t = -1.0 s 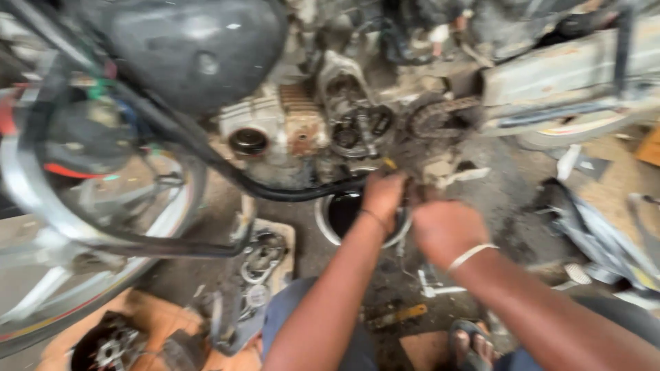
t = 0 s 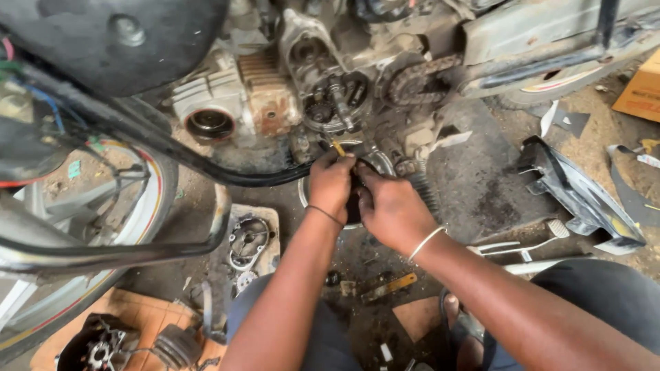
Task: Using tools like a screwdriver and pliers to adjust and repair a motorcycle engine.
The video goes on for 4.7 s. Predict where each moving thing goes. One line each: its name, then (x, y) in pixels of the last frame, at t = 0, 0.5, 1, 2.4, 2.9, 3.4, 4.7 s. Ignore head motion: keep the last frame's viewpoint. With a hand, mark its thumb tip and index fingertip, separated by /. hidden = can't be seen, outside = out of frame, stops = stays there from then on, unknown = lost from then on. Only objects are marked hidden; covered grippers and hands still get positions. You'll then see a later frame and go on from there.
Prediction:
thin yellow rod with metal tip: (340, 151) (341, 157) (345, 159) (335, 156) (336, 158) (326, 157) (307, 166)
green-handled screwdriver: hidden hidden hidden hidden hidden (349, 216) (320, 195)
left hand: (353, 155)/(356, 153) (352, 162)/(354, 163) (354, 161)/(357, 166) (342, 159)/(344, 160) (344, 160)/(345, 161) (334, 160)/(336, 161) (311, 161)/(315, 164)
right hand: (363, 196)/(360, 171) (356, 204)/(354, 177) (355, 209)/(355, 184) (347, 194)/(340, 187) (348, 196)/(339, 189) (343, 190)/(338, 197) (317, 198)/(311, 194)

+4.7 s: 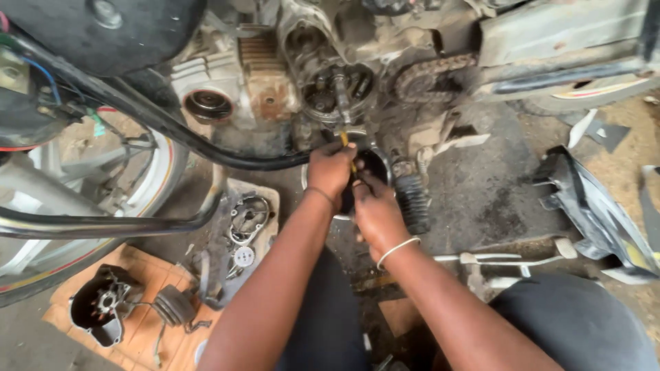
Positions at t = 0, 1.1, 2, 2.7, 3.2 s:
thin yellow rod with metal tip: (348, 146) (308, 178) (350, 142) (361, 124) (348, 128)
green-handled screwdriver: (359, 177) hidden hidden (376, 216) (374, 216)
left hand: (353, 142)/(356, 145) (306, 175)/(311, 179) (352, 145)/(360, 149) (364, 129)/(371, 131) (354, 125)/(357, 125)
right hand: (357, 180)/(349, 175) (318, 218)/(320, 197) (357, 176)/(359, 149) (364, 162)/(370, 136) (354, 158)/(355, 136)

